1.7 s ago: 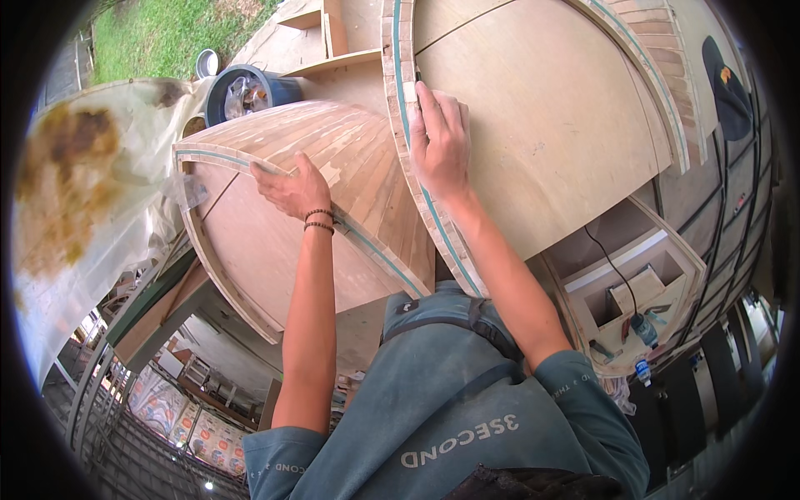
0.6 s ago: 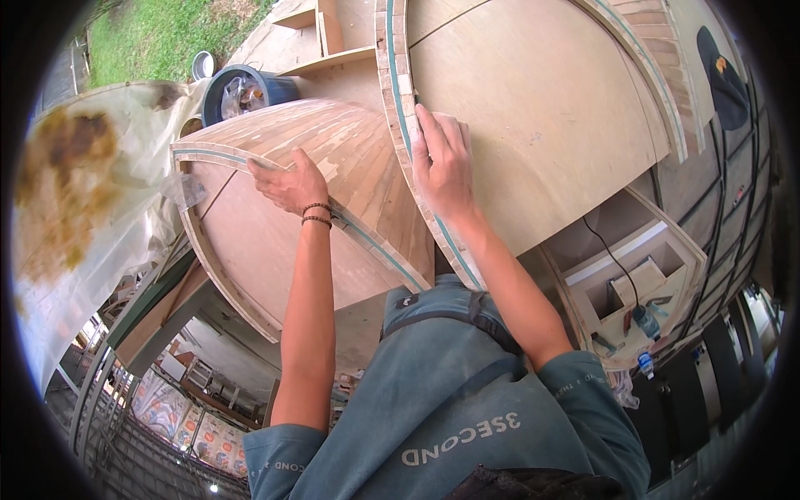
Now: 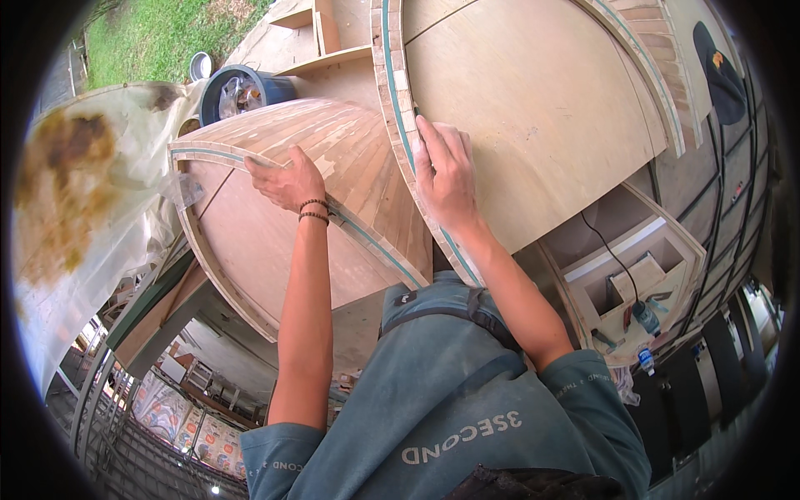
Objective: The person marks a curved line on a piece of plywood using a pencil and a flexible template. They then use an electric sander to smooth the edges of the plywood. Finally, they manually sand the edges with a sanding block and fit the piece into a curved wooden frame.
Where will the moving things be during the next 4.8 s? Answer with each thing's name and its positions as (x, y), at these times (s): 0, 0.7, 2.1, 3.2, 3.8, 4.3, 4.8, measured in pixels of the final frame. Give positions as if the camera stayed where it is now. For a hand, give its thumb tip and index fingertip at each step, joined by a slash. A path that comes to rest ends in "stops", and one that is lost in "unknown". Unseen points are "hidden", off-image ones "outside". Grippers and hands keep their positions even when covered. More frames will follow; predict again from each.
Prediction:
green pencil: (419, 122) (418, 122) (426, 149) (431, 160) (432, 167) (439, 183) (519, 141)
right hand: (419, 147)/(423, 121) (418, 144)/(421, 119) (427, 168)/(428, 143) (432, 182)/(432, 158) (433, 185)/(434, 163) (438, 191)/(437, 168) (514, 142)/(513, 127)

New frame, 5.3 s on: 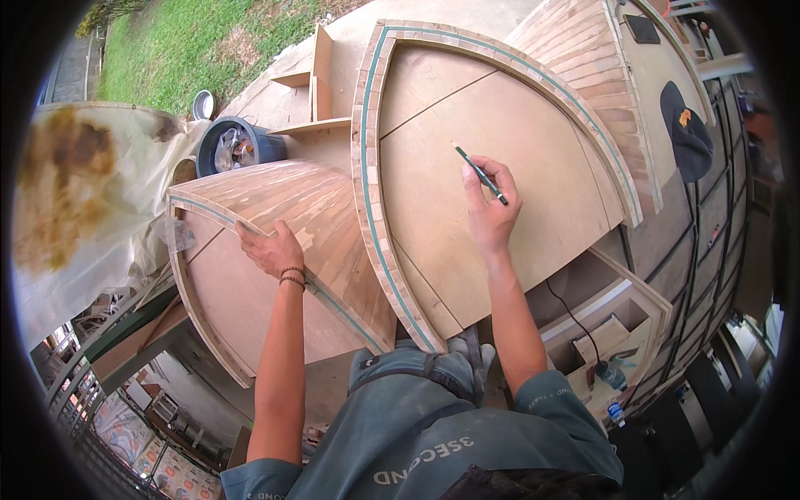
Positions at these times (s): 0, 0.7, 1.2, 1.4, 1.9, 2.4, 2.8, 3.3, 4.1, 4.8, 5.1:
green pencil: (481, 175) outside hidden hidden hidden hidden hidden hidden hidden hidden hidden
polygonal plywood panel: (494, 190) (494, 190) (494, 190) (494, 190) (492, 195) (492, 210) (567, 293) (580, 279) (613, 191) (604, 176) (636, 215)
left hand: (275, 224)/(236, 226) (279, 210)/(237, 215) (276, 203)/(235, 211) (279, 200)/(239, 207) (324, 285)/(281, 274) (377, 323)/(345, 300) (505, 320)/(515, 281) (506, 242)/(496, 240) (558, 194)/(540, 183) (548, 150)/(514, 144) (581, 200)/(564, 171)

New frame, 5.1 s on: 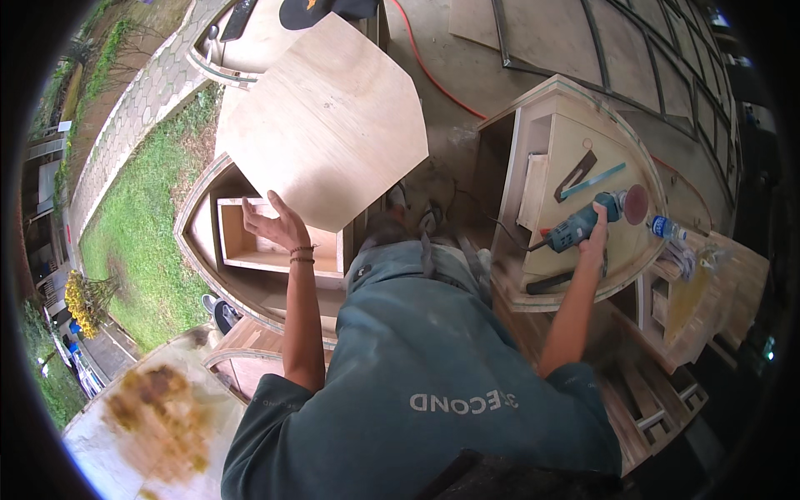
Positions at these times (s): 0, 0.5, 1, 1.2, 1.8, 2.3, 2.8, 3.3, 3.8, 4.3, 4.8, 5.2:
teal electric disc sander: (585, 221) (532, 201) (494, 204) (488, 206) (466, 215) (459, 212) (459, 211) (462, 206) (463, 199) (461, 194) (460, 184) (461, 177)
left hand: (274, 192)/(251, 199) (505, 261)/(497, 218) (492, 277)/(494, 264) (489, 283)/(484, 267) (348, 95)/(326, 76) (359, 93)/(333, 70) (360, 92)/(334, 71) unknown
right hand: (593, 201)/(588, 202) (550, 185)/(538, 177) (515, 167)/(495, 177) (502, 168)/(488, 184) (477, 178)/(465, 198) (471, 176)/(460, 196) (470, 175)/(461, 196) (471, 170)/(461, 192) (472, 165)/(462, 185) (471, 158)/(462, 180) (471, 150)/(462, 172) (471, 144)/(462, 167)

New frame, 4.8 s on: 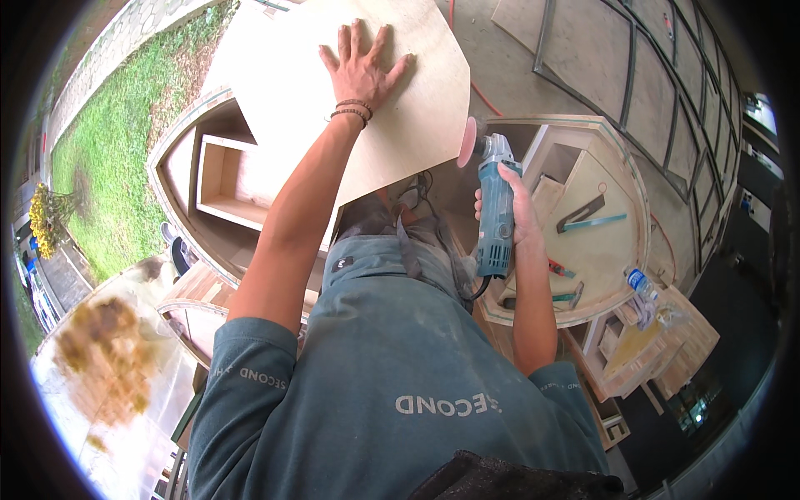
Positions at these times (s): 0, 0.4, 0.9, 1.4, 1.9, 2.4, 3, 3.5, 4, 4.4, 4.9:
teal electric disc sander: (496, 206) (500, 199) (504, 191) (506, 182) (509, 171) (513, 161) (515, 153) (516, 151) (515, 153) (512, 161) (509, 173)
right hand: (505, 165)/(485, 180) (507, 158)/(487, 175) (509, 149)/(489, 165) (511, 140)/(492, 159) (513, 128)/(494, 147) (514, 117)/(497, 137) (515, 108)/(499, 129) (516, 106)/(500, 125) (515, 108)/(498, 127) (514, 116)/(497, 135) (512, 130)/(494, 148)

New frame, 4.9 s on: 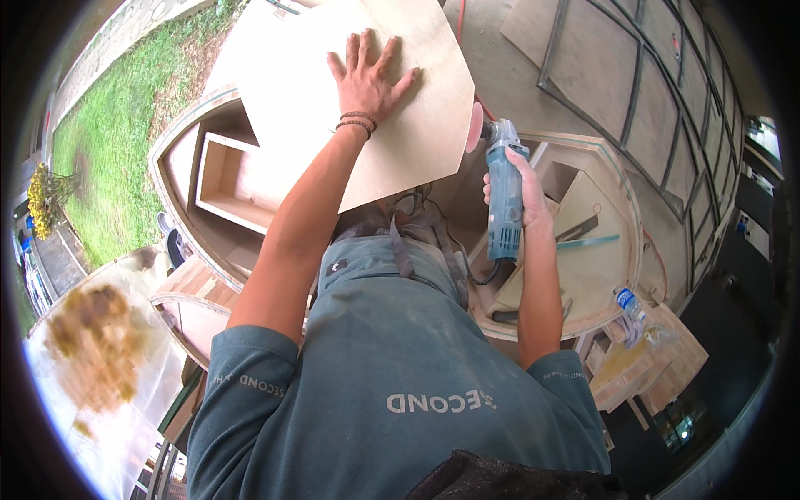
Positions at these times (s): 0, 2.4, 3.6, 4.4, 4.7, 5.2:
polygonal plywood panel: (358, 95) (590, 414) stops
teal electric disc sander: (505, 191) (514, 274) (588, 273) (582, 269) (574, 282) (574, 282)
left hand: (416, 73)/(396, 39) (461, 301)/(458, 272) (550, 262)/(556, 241) (546, 251)/(563, 227) (492, 295)/(490, 275) (365, 326)/(366, 313)
right hand: (511, 149)/(492, 165) (533, 256)/(514, 248) (480, 356)/(479, 344) (425, 364)/(421, 349) (410, 354)/(404, 342) (344, 399)/(343, 389)

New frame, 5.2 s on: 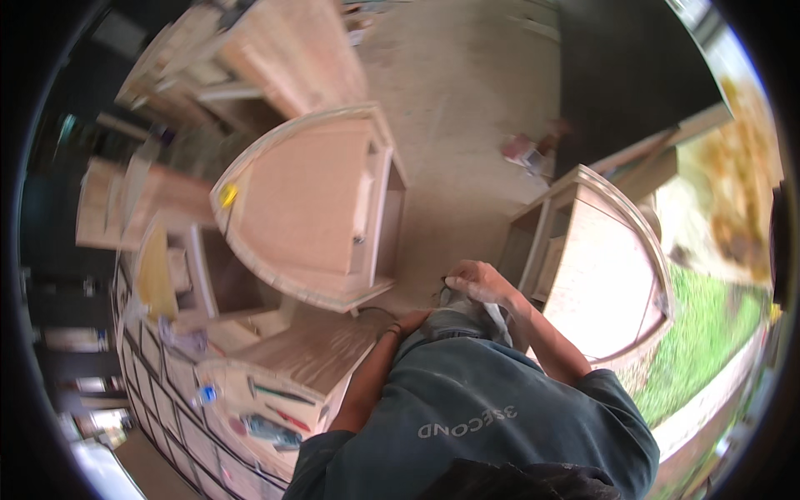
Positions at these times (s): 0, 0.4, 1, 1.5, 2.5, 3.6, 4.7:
wooden sanding block with red sandpaper: (515, 147) (515, 147) (515, 147) (518, 148) (585, 43) (385, 386) (385, 478)
left hand: (434, 315)/(435, 314) (468, 260)/(453, 257) (481, 187)/(470, 187) (473, 178)/(468, 180) (495, 139)/(481, 135) (450, 292)/(465, 285) (476, 479)/(489, 469)
right hand: (450, 282)/(454, 278) (541, 217)/(536, 222) (503, 172)/(505, 180) (508, 154)/(525, 162) (571, 42)/(587, 51) (366, 395)/(400, 400) (369, 486)/(380, 480)

